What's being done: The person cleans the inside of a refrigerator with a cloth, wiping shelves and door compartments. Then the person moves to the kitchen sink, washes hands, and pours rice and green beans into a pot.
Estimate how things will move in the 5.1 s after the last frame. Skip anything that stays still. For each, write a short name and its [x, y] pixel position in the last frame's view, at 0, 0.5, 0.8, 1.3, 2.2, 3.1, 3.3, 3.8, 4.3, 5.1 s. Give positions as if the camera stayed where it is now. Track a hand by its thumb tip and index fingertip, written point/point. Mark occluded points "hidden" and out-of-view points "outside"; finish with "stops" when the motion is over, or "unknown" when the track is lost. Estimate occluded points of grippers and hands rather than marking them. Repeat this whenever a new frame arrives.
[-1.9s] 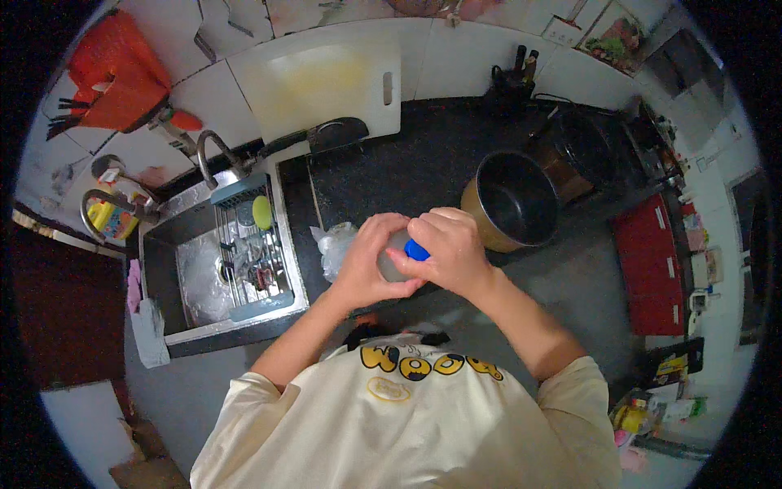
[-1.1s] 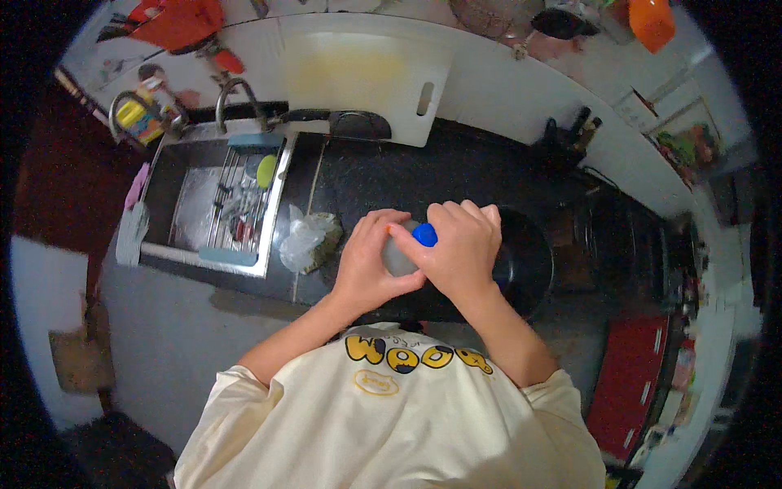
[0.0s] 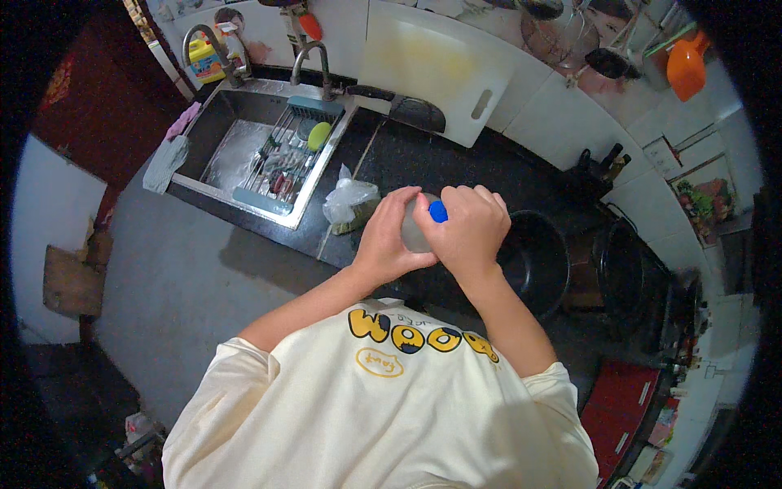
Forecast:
clear plastic bottle of rice with blue label: [415, 232] [409, 228] [416, 224] [425, 226] [416, 226] [415, 238] [414, 233] [413, 228] [406, 251] [403, 230]
blue bottle cap: [437, 211] [431, 197] [440, 198] [454, 206] [436, 203] [436, 225] [429, 216] [439, 200] [438, 226] [449, 224]
left hand: [437, 255]/[419, 189] [427, 244]/[424, 180] [431, 244]/[434, 180] [439, 252]/[445, 186] [427, 249]/[428, 182] [424, 263]/[426, 194] [421, 263]/[425, 192] [422, 254]/[420, 184] [405, 291]/[413, 214] [401, 276]/[391, 215]
right hand: [426, 199]/[448, 212] [414, 195]/[432, 191] [432, 214]/[440, 187] [455, 229]/[451, 198] [443, 215]/[428, 190] [443, 237]/[423, 219] [436, 222]/[422, 193] [445, 213]/[426, 182] [437, 232]/[439, 216] [426, 265]/[434, 221]

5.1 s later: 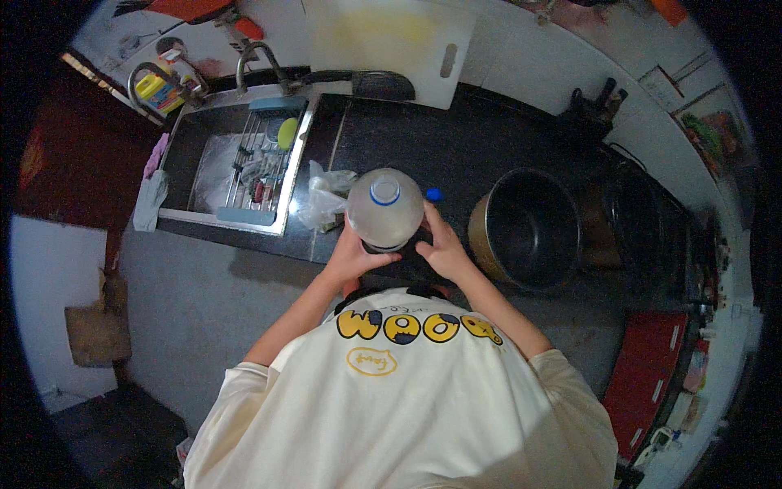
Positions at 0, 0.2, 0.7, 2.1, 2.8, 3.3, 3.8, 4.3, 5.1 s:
clear plastic bottle of rice with blue label: [385, 214] [393, 209] [346, 228] [397, 141] [471, 141] [503, 167] [498, 171] [464, 186] [396, 213]
left hand: [393, 262]/[370, 200] [402, 251]/[378, 193] [370, 276]/[327, 213] [386, 150]/[447, 122] [453, 149]/[520, 133] [487, 172]/[538, 158] [480, 177]/[534, 167] [441, 202]/[494, 163] [423, 236]/[369, 204]
right hand: [417, 245]/[416, 197] [416, 246]/[418, 199] [408, 260]/[402, 242] [495, 179]/[474, 166] [540, 196]/[526, 181] [560, 206]/[549, 197] [541, 212]/[530, 205] [552, 207]/[541, 199] [544, 193]/[539, 212]

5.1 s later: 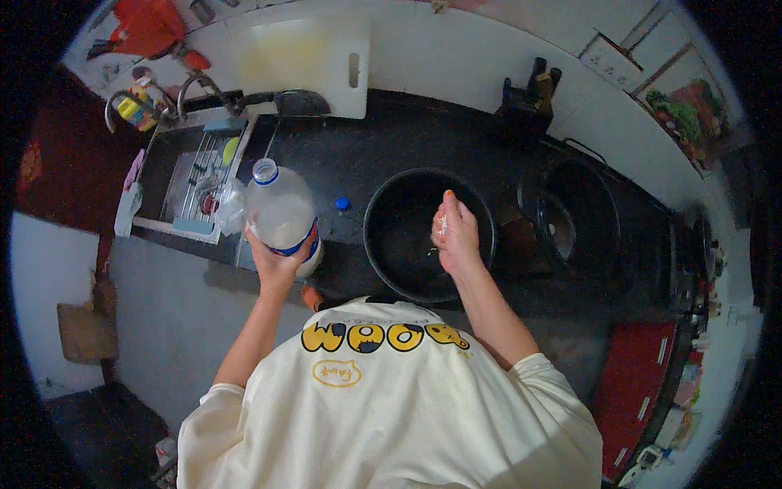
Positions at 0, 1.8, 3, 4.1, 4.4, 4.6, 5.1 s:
clear plastic bottle of rice with blue label: [283, 218] [289, 231] [310, 226] stops
left hand: [310, 240]/[260, 210] [315, 259]/[270, 225] [334, 260]/[296, 214] [410, 251]/[422, 221] [416, 247]/[428, 223] [408, 240]/[412, 229] [395, 233]/[414, 211]
right hand: [448, 192]/[443, 213] [418, 235]/[420, 224] [407, 230]/[407, 212] [473, 188]/[426, 190] [477, 199]/[422, 193] [483, 198]/[434, 185] [490, 203]/[442, 183]

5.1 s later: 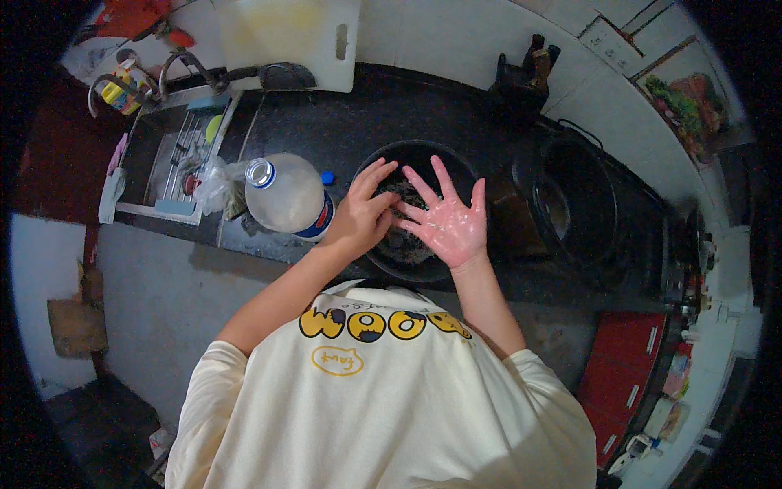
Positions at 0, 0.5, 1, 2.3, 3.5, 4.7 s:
left hand: [383, 209]/[403, 185] [405, 218]/[430, 193] [430, 215]/[431, 199] [413, 194]/[412, 188] [399, 203]/[400, 193] [428, 236]/[436, 226]
right hand: [485, 178]/[433, 157] [474, 181]/[419, 171] [455, 182]/[408, 181] [505, 185]/[455, 158] [505, 183]/[458, 155] [498, 185]/[447, 161]

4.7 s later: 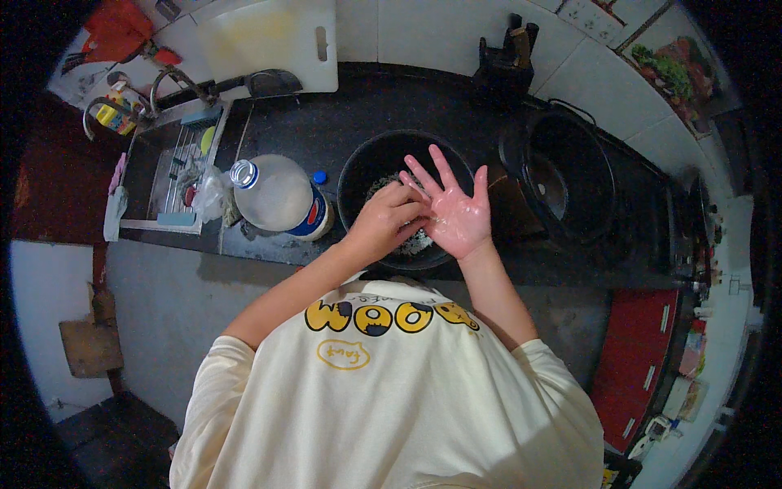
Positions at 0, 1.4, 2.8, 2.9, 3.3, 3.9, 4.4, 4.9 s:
left hand: [421, 224]/[427, 213] [404, 220]/[425, 218] [404, 231]/[428, 224] [408, 236]/[433, 231] [409, 232]/[435, 226] [407, 229]/[440, 219] [409, 232]/[434, 229] [410, 223]/[418, 217]

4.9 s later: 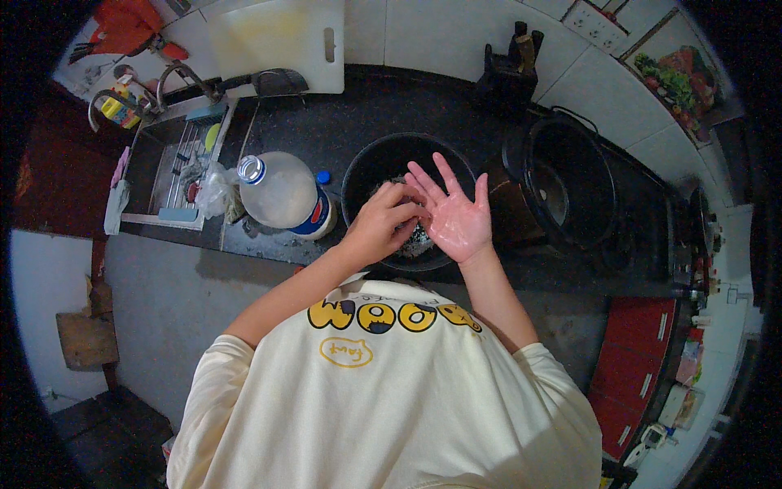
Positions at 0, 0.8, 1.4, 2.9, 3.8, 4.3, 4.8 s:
blue bottle cap: [323, 177] [323, 177] hidden [246, 154] [286, 166] [274, 166] [293, 168]
left hand: [411, 223]/[419, 218] [400, 200]/[400, 192] [282, 244]/[278, 227] [248, 168]/[256, 137] [286, 212]/[284, 149] stops
right hand: [486, 172]/[437, 154] [451, 176]/[441, 169] [408, 189]/[407, 183] [434, 181]/[369, 156] [284, 178]/[284, 146] [255, 188]/[274, 146] [291, 185]/[284, 150]

